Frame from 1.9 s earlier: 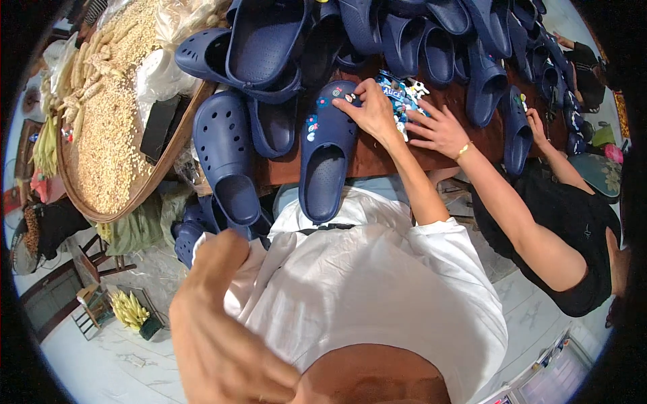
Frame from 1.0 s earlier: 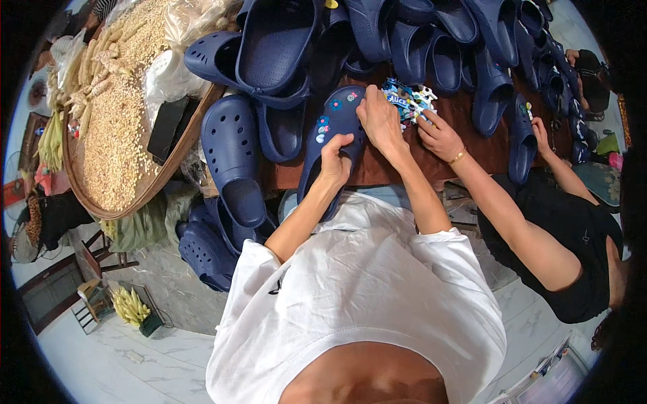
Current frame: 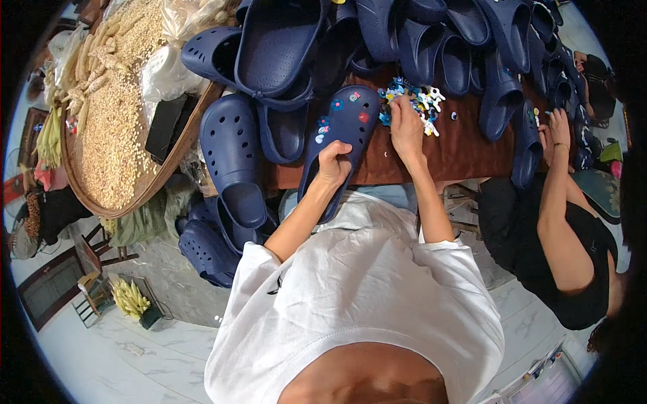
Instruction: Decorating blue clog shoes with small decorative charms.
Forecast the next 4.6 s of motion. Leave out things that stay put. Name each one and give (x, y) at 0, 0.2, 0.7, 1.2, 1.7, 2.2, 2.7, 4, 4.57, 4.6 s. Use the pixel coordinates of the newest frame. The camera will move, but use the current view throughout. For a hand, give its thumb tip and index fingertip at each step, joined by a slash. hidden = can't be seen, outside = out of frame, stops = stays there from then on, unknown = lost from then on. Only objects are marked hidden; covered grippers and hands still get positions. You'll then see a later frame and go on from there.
left hand: (344, 146)/(342, 146) (343, 145)/(344, 143) (347, 148)/(349, 136) (343, 145)/(348, 135) (324, 173)/(334, 160) (356, 104)/(362, 96) (371, 114)/(379, 107) (339, 143)/(340, 130) (333, 151)/(341, 133) (333, 153)/(341, 133)
right hand: (394, 103)/(396, 105) (396, 102)/(400, 103) (355, 113)/(377, 115) (382, 110)/(386, 111) (383, 106)/(385, 95) (356, 105)/(360, 93) (351, 111)/(358, 103) (339, 113)/(345, 107) (366, 101)/(366, 94) (357, 105)/(357, 96)

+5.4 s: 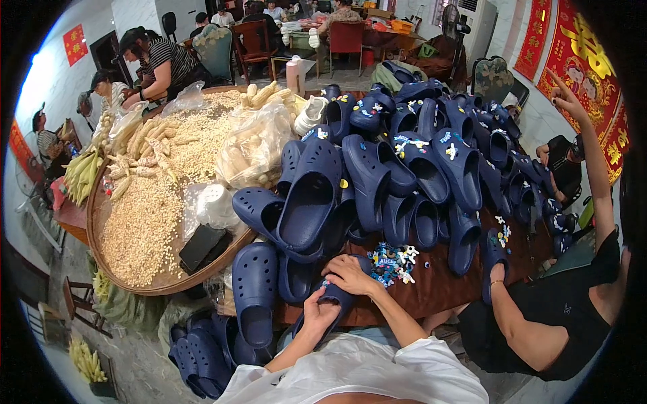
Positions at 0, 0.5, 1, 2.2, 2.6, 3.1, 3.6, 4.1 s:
small white and blue charm: (321, 290) (321, 290) (321, 290) (321, 290) (321, 289) (322, 292) (334, 277) hidden
left hand: (324, 288)/(330, 281) (318, 290)/(328, 286) (315, 292)/(323, 290) (313, 295)/(320, 296) (314, 298)/(320, 296) (315, 299)/(322, 297) (309, 296)/(319, 295) (324, 296)/(329, 298)
right hand: (328, 279)/(326, 274) (356, 266)/(356, 263) (360, 264)/(359, 260) (365, 265)/(365, 262) (325, 289)/(322, 287) (324, 296)/(323, 292) (334, 280)/(337, 274) (372, 283)/(376, 273)

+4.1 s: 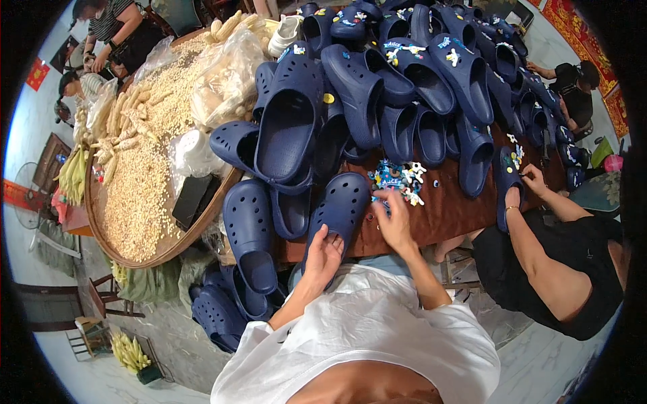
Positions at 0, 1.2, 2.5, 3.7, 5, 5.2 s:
navy blue clog: (334, 222) (399, 80) stops
navy blue clog: (293, 53) (293, 53) (289, 62) (307, 19) (342, 223) (340, 222)
left hand: (324, 225)/(330, 228) (343, 231)/(344, 218) (348, 234)/(348, 220) (348, 234)/(348, 220) (317, 248)/(317, 235) (322, 252)/(321, 239)
right hand: (375, 205)/(380, 194) (414, 97)/(416, 92) (294, 61)/(316, 59) (297, 12)/outside (355, 194)/(358, 190) (359, 188)/(359, 191)

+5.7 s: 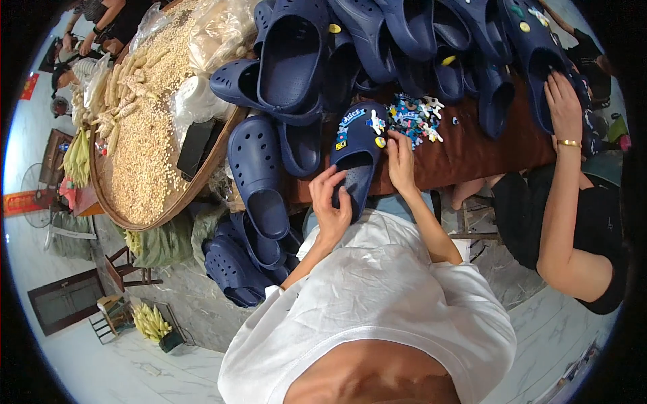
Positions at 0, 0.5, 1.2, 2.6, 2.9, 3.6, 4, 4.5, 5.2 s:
left hand: (341, 189)/(343, 173) (368, 167)/(368, 159) (374, 152)/(375, 150) (374, 156)/(376, 153) (373, 155)/(370, 148) (373, 154)/(370, 149) (372, 152)/(372, 149) (375, 155)/(371, 149) (371, 152)/(370, 147)
right hand: (390, 141)/(390, 132) (392, 145)/(392, 138) (381, 144)/(388, 147) (388, 140)/(390, 141) (388, 139)/(391, 141) (387, 139)/(390, 141) (377, 140)/(387, 144) (388, 138)/(391, 140) (393, 127)/(395, 127)

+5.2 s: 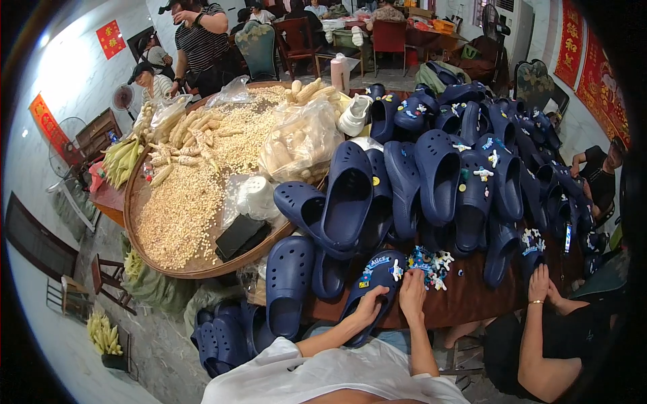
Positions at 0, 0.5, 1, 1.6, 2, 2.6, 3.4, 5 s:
blue Alice lettering charm: (380, 261) (380, 261) (380, 261) (380, 261) (380, 261) (384, 264) (394, 271) hidden
left hand: (385, 291)/(385, 287) (383, 292)/(387, 286) (384, 289)/(390, 280) (384, 293)/(389, 284) (383, 290)/(389, 280) (381, 295)/(387, 277) (382, 296)/(388, 281) (368, 288)/(375, 279)
right hand: (408, 274)/(410, 274) (391, 273)/(409, 273) (394, 266)/(407, 264) (394, 270)/(407, 269) (406, 269)/(411, 268) (397, 267)/(402, 258) (393, 271)/(399, 268) (377, 281)/(379, 276)

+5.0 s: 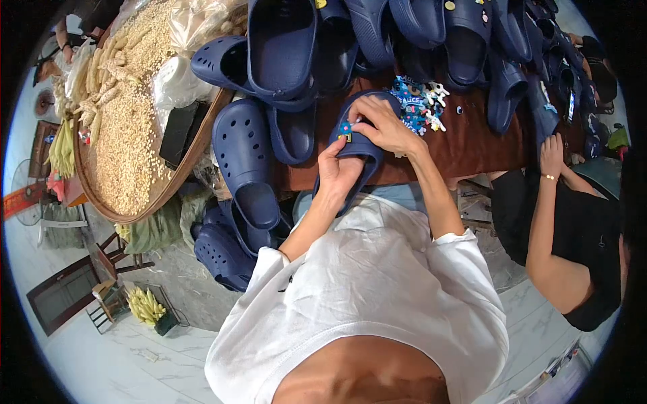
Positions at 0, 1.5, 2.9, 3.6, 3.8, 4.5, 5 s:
left hand: (346, 138)/(352, 124) (342, 143)/(350, 133) (334, 136)/(345, 131) (332, 148)/(345, 145) (334, 151)/(346, 147) (338, 151)/(349, 146) (335, 147)/(348, 141)
right hand: (355, 127)/(356, 120) (352, 136)/(350, 130) (406, 108)/(411, 104) (339, 146)/(353, 131) (342, 152)/(354, 132) (345, 139)/(355, 134) (390, 108)/(388, 109)

